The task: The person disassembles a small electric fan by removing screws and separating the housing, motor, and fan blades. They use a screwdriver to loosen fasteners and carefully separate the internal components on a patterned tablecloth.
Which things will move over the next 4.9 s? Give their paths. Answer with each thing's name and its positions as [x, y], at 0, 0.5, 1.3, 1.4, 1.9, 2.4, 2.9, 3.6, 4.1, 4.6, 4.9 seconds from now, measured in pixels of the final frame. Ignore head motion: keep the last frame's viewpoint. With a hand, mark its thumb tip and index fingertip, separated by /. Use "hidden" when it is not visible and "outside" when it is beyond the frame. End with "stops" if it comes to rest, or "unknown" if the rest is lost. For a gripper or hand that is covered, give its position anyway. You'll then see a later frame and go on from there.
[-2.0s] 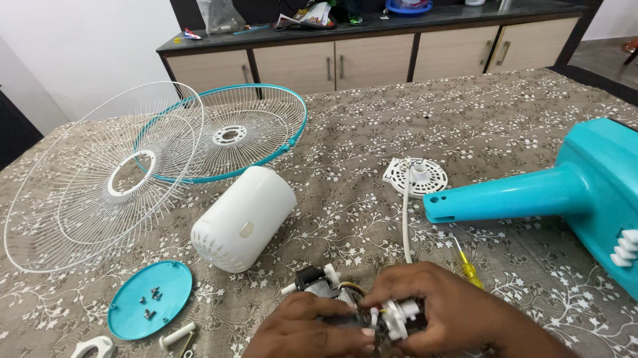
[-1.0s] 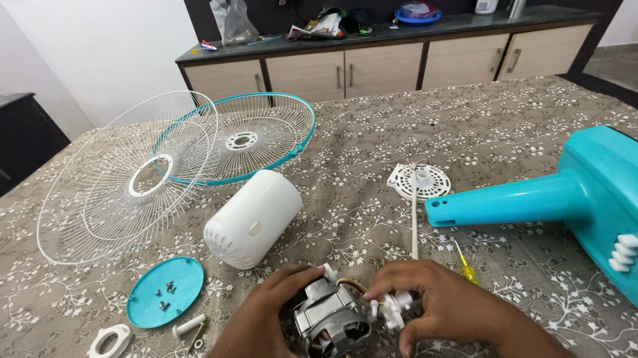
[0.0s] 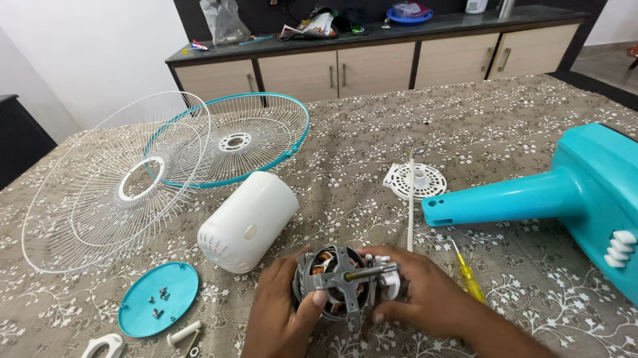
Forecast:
grey fan motor with white bracket and cord: [335, 283] [337, 279] [335, 278] [336, 275] [335, 274] [340, 255] [334, 255] [330, 253] [328, 257] [323, 259] [322, 260]
left hand: [321, 293]/[304, 253] [347, 329]/[311, 254] [310, 278]/[304, 308] [320, 290]/[311, 297] [335, 334]/[300, 249] [340, 321]/[309, 250] [324, 296]/[305, 249] [330, 302]/[316, 286] [323, 312]/[320, 295] [312, 312]/[296, 307] [308, 312]/[276, 299]
right hand: [370, 320]/[356, 249] [366, 304]/[363, 258] [371, 314]/[373, 264] [368, 314]/[371, 266] [381, 336]/[367, 240] [362, 301]/[372, 261] [363, 297]/[369, 267] [355, 323]/[360, 285] [357, 309]/[360, 286] [371, 300]/[368, 277] [379, 283]/[383, 263]

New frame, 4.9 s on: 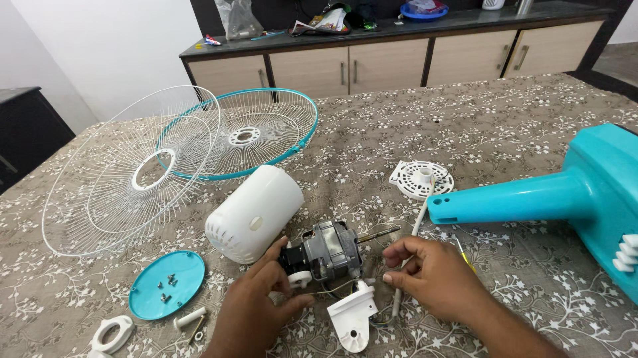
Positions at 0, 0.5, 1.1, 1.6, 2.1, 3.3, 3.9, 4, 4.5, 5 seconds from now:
left hand: [313, 302]/[282, 289] [319, 302]/[288, 249] [321, 303]/[288, 251] [330, 308]/[294, 255] [320, 303]/[293, 258] [327, 299]/[300, 263] [323, 300]/[298, 263] [324, 301]/[297, 265] [323, 298]/[290, 245] [322, 301]/[295, 256]
right hand: [383, 277]/[388, 258] [375, 277]/[377, 267] [361, 301]/[364, 269] [358, 337]/[372, 265] [359, 330]/[371, 260] [366, 322]/[368, 256] [369, 325]/[369, 256] [368, 324]/[368, 255] [363, 325]/[370, 256] [364, 333]/[365, 254]

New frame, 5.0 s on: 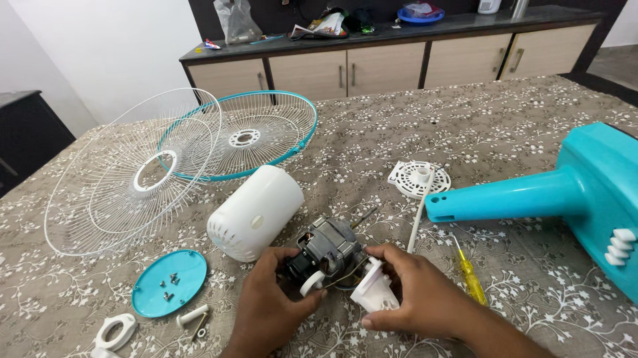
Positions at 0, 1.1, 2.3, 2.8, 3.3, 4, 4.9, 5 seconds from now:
grey fan motor with white bracket and cord: [327, 253] [330, 249] [333, 250] [338, 255] [345, 246] [341, 248] [347, 251] [347, 251]
yellow screwdriver: [470, 273] [414, 260] [396, 233] [401, 235] [421, 224] [413, 227] stops
left hand: [322, 294]/[295, 251] [332, 303]/[297, 248] [336, 271]/[297, 251] [331, 292]/[300, 252] [334, 271]/[308, 233] [329, 274]/[303, 237] [334, 279]/[307, 240] [335, 282]/[308, 243]
right hand: [363, 325]/[364, 249] [418, 251]/[399, 232] [387, 249]/[374, 255] [390, 253]/[381, 265] [403, 240]/[422, 192] [390, 248]/[427, 191] [388, 249]/[426, 191] [388, 247]/[417, 185]

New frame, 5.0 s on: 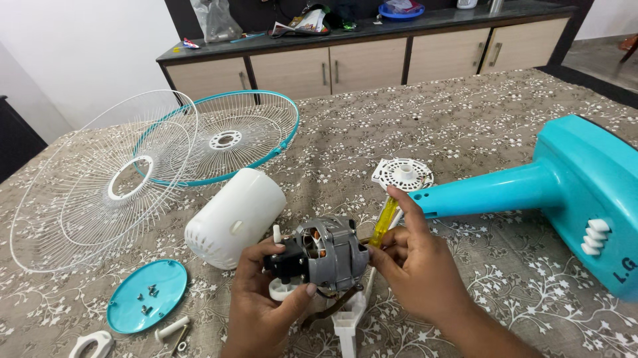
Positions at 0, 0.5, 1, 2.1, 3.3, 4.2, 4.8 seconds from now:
grey fan motor with white bracket and cord: [323, 256] [330, 262] [332, 265] [334, 267] stops
yellow screwdriver: [382, 227] [384, 238] [386, 240] [381, 238] [391, 243] stops
left hand: [312, 288]/[283, 250] [313, 297]/[285, 256] [317, 303]/[285, 259] [318, 303]/[287, 259] [323, 309]/[293, 263] [322, 304]/[294, 259] [319, 304]/[294, 260]
right hand: [364, 249]/[391, 185] [385, 225]/[389, 205] [380, 222]/[394, 211] [384, 225]/[378, 203] [390, 224]/[395, 209] [392, 229]/[394, 208] [396, 226]/[393, 207]

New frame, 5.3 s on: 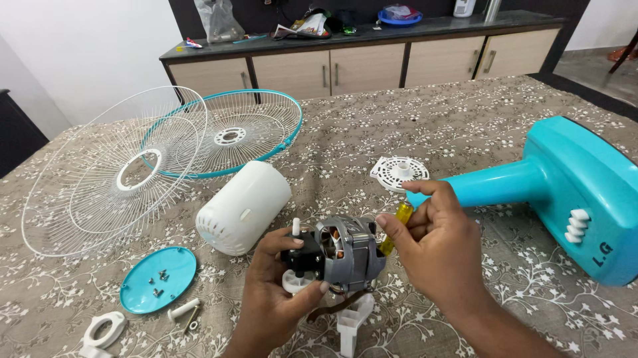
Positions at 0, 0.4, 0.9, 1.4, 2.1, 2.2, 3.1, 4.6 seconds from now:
grey fan motor with white bracket and cord: [340, 255] [339, 255] [320, 246] [316, 246] [333, 251] [335, 252] [331, 248] [327, 246]
yellow screwdriver: [394, 231] [393, 234] [403, 211] [393, 238] [378, 278] [375, 284] [401, 281] [390, 271]
left hand: [323, 287]/[300, 244] [323, 286]/[298, 243] [309, 263]/[285, 238] [295, 251]/[284, 242] [322, 292]/[304, 243] [324, 293]/[303, 242] [335, 299]/[301, 244] [328, 289]/[295, 256]
right hand: [386, 222]/[410, 193] [387, 225]/[395, 202] [395, 210]/[390, 199] [349, 325]/[343, 278] [354, 302]/[361, 291] [351, 302]/[356, 288] [381, 330]/[385, 284] [363, 314]/[375, 257]

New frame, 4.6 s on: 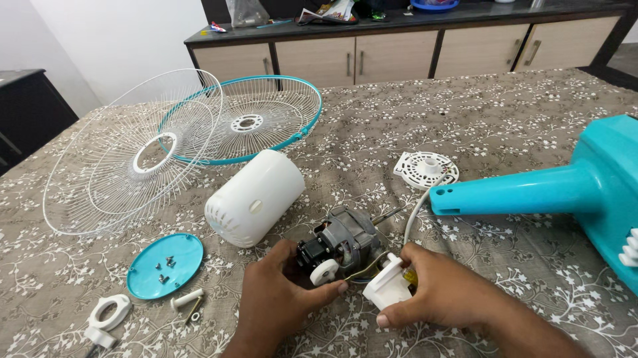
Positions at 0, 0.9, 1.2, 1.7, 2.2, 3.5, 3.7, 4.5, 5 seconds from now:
yellow screwdriver: [410, 276] [410, 276] [412, 274] [411, 277] [409, 257] hidden hidden hidden [420, 241]
left hand: [341, 290]/[309, 253] [345, 289]/[306, 255] [348, 291]/[307, 253] [338, 282]/[306, 248] [325, 248]/[298, 255] [325, 259]/[303, 263] [323, 258]/[297, 266] [320, 264]/[299, 275] [357, 306]/[310, 258]
right hand: [379, 321]/[394, 259] [380, 320]/[399, 252] [385, 312]/[398, 250] [383, 305]/[393, 255] [401, 295]/[396, 229] [367, 295]/[345, 271] [356, 294]/[342, 279] [353, 276]/[356, 266] [391, 225]/[398, 221]

